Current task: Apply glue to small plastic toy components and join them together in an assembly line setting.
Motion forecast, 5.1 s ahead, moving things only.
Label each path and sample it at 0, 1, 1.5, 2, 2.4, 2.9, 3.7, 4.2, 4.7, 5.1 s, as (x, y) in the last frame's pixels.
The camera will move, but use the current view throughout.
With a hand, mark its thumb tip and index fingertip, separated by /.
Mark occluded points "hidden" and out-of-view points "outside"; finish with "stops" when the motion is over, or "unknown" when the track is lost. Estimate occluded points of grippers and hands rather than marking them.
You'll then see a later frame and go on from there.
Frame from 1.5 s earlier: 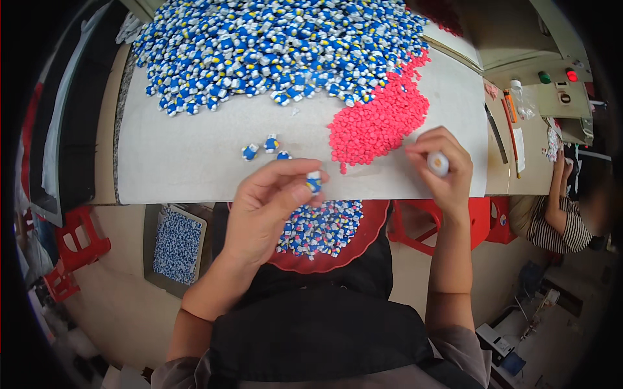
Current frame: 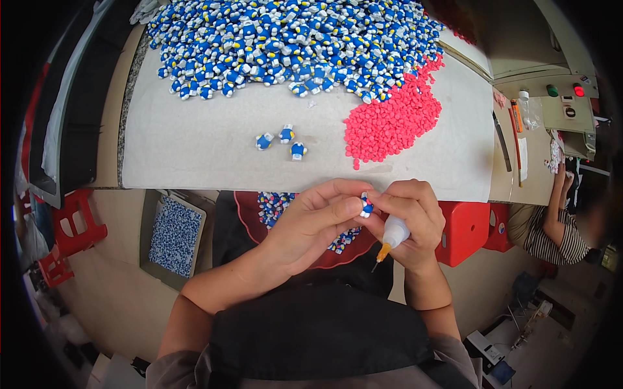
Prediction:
white glue bottle with orange nozzle: (394, 233) (393, 216) (355, 229) (364, 247) (395, 225) (450, 225) (414, 263) (401, 264) (422, 190) (404, 182)
blue and white toy figure: hidden hidden hidden (241, 78) (297, 126) (333, 183) (344, 191) (344, 191) (277, 146) (294, 155)
left hand: (350, 198)/(368, 187) (298, 197)/(301, 164) (315, 219)/(327, 197) (247, 81)/(246, 61) (294, 139)/(295, 120) (325, 190)/(338, 172) (331, 195)/(349, 174) (335, 195)/(349, 174) (260, 149)/(277, 121) (276, 158)/(295, 132)
right hand: (359, 215)/(375, 195) (355, 208)/(370, 191) (351, 224)/(341, 203) (342, 247)/(340, 225) (378, 234)/(394, 208) (449, 244)/(462, 209) (378, 285)/(429, 258) (366, 283)/(416, 264) (407, 189)/(424, 172) (385, 167)/(390, 158)

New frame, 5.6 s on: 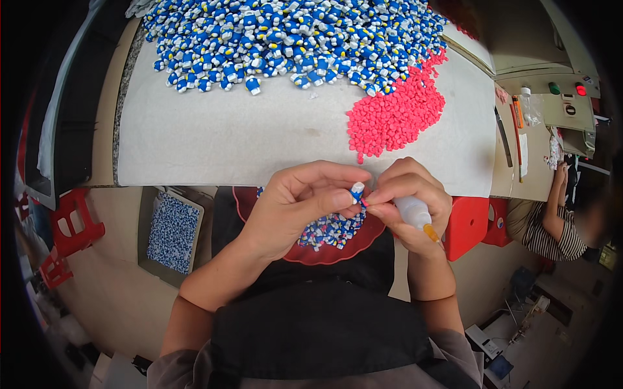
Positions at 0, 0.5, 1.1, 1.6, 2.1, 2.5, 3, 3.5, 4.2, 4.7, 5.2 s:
white glue bottle with orange nozzle: (414, 212) (411, 209) (413, 209) (401, 222) (413, 221) (410, 212) (464, 233) (430, 265) (417, 267) (443, 184) (416, 171)
blue and white toy figure: (356, 193) (362, 200) (364, 197) (367, 202) hidden hidden hidden hidden hidden hidden hidden
blue and white toy figure: (253, 86) (253, 86) (253, 86) (253, 86) (253, 86) (287, 119) (343, 179) (347, 191) (353, 193) (300, 150) (308, 154)
left hand: (344, 195)/(361, 175) (353, 205)/(367, 187) (355, 206)/(368, 188) (348, 185)/(377, 189) (330, 239)/(340, 225) (241, 98)/(261, 86) (330, 183)/(344, 161) (342, 205)/(354, 173) (344, 204)/(358, 175) (284, 158)/(298, 123) (293, 163)/(306, 130)
right hand: (363, 209)/(374, 196) (361, 214)/(372, 201) (363, 213)/(374, 195) (355, 215)/(373, 185) (369, 230)/(398, 182) (393, 221)/(416, 188) (463, 261)/(477, 217) (392, 299)/(454, 264) (377, 293)/(434, 265) (421, 182)/(441, 170) (398, 155)/(403, 146)

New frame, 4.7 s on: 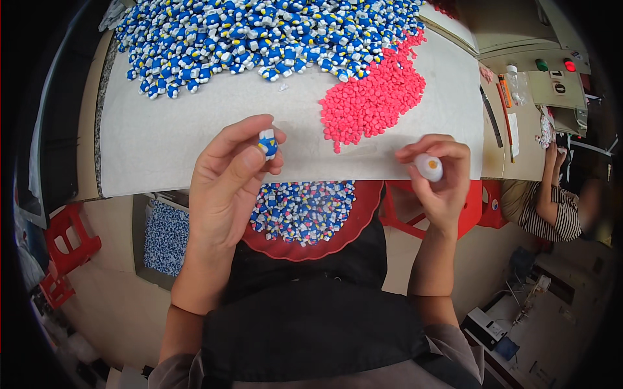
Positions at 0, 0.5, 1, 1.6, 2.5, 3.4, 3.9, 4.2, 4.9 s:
white glue bottle with orange nozzle: (428, 167) (399, 156) (402, 188) (400, 202) (419, 204) (405, 192) (392, 186) (411, 194) (417, 250)
blue and white toy figure: (267, 144) (276, 148) (337, 183) (342, 196) (333, 180) hidden hidden hidden hidden
blue and white toy figure: hidden hidden hidden hidden hidden (186, 82) (238, 108) (256, 113) (329, 173)
tiny pink plastic piece: hidden hidden (354, 191) (351, 202) (333, 174) hidden hidden hidden hidden
left hand: (252, 154)/(265, 117) (262, 159)/(274, 123) (331, 193)/(341, 164) (339, 212)/(348, 182) (310, 175)/(339, 160) (192, 83)/(184, 71) (244, 108)/(239, 94) (243, 95)/(259, 90) (320, 182)/(331, 153)
right hand: (404, 168)/(424, 153) (379, 141)/(383, 131) (353, 196)/(359, 183) (349, 203)/(358, 194) (380, 207)/(391, 171) (384, 199)/(413, 147) (385, 201)/(403, 151) (395, 209)/(406, 172) (376, 278)/(432, 241)

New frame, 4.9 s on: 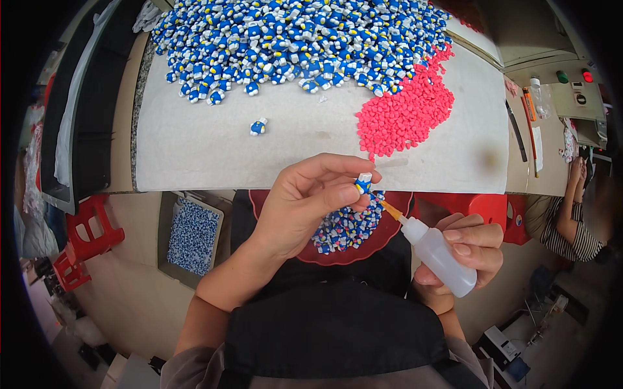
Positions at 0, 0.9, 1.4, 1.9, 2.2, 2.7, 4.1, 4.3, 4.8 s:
white glue bottle with orange nozzle: (440, 258) (467, 236) (441, 161) (435, 163) (448, 169) (445, 167) (411, 194) (407, 194) (428, 200)
blue and white toy figure: (363, 183) (341, 165) (323, 158) (325, 158) (327, 162) (330, 163) (366, 170) (361, 169) (375, 186)
left hand: (354, 191)/(365, 164) (331, 173)/(342, 146) (309, 166)/(320, 137) (312, 164)/(323, 138) (315, 168)/(326, 141) (318, 169)/(328, 142) (358, 179)/(366, 153) (355, 176)/(360, 150) (365, 194)/(373, 169)
right hand: (401, 283)/(454, 250) (445, 250)/(486, 228) (420, 153)/(424, 148) (419, 151)/(420, 141) (429, 156)/(431, 146) (430, 153)/(433, 144) (380, 172)/(387, 164) (374, 171)/(381, 164) (383, 201)/(391, 192)

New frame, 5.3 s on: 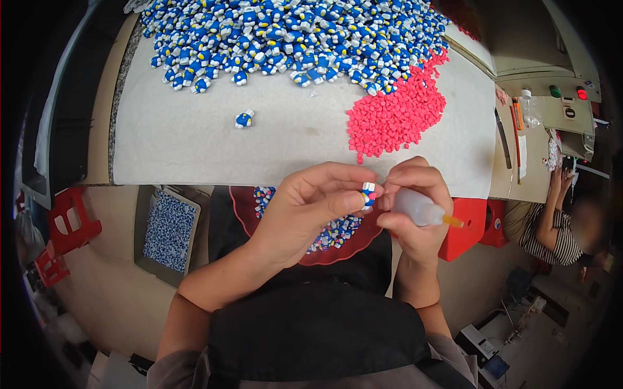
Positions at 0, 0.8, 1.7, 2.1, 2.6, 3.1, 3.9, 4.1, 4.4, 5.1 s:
white glue bottle with orange nozzle: (419, 208) (406, 225) (413, 208) (414, 197) (447, 236) (423, 247) (461, 221) (441, 174) (423, 158) (431, 201)
blue and white toy figure: (244, 120) (244, 120) (263, 137) (273, 145) (343, 184) (343, 183) (323, 166) (320, 166) (324, 167) (351, 186)
left hand: (358, 201)/(371, 177) (356, 196)/(376, 181) (241, 118)/(236, 101) (285, 156)/(286, 125) (333, 186)/(345, 163) (334, 192)/(349, 164) (308, 172)/(324, 144) (301, 170)/(318, 141) (305, 172)/(322, 144) (339, 189)/(356, 166)
right hand: (372, 217)/(391, 187) (360, 212)/(379, 182) (389, 214)/(429, 177) (400, 212)/(411, 168) (450, 263)/(469, 216) (387, 271)/(438, 237) (439, 220)/(473, 207) (425, 167)/(436, 149) (410, 154)/(415, 144) (382, 199)/(388, 186)

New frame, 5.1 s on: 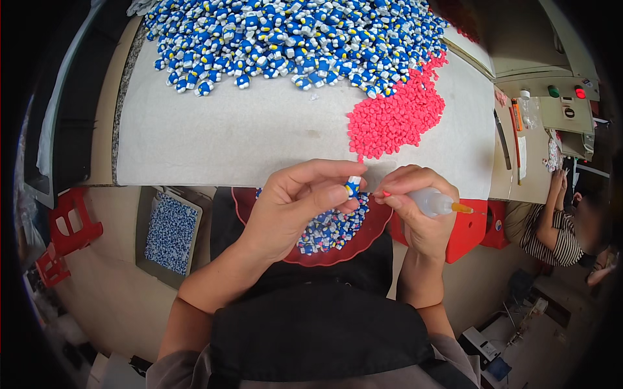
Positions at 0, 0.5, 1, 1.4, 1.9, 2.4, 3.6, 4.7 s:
white glue bottle with orange nozzle: (430, 201) (408, 215) (399, 231) (394, 234) (397, 211) (427, 206) (440, 257) (417, 254)
blue and white toy figure: (352, 187) (360, 203) (366, 204) (364, 203) (353, 178) (299, 138) stops
blue and white toy figure: (242, 82) (242, 82) (242, 82) (242, 82) (242, 82) (244, 79) (356, 182) (357, 183)
tiny pink plastic piece: (386, 194) (367, 208) (371, 202) (365, 190) (357, 174) hidden hidden hidden
left hand: (340, 190)/(357, 168) (353, 209)/(367, 186) (352, 200)/(373, 185) (351, 200)/(372, 188) (339, 177)/(352, 152) (253, 87)/(252, 72) (346, 190)/(358, 165) (347, 187)/(360, 166)
right hand: (383, 200)/(388, 187) (367, 214)/(378, 200) (358, 219)/(379, 191) (358, 216)/(375, 192) (353, 206)/(377, 162) (390, 198)/(410, 172) (409, 288)/(459, 246) (378, 275)/(432, 252)

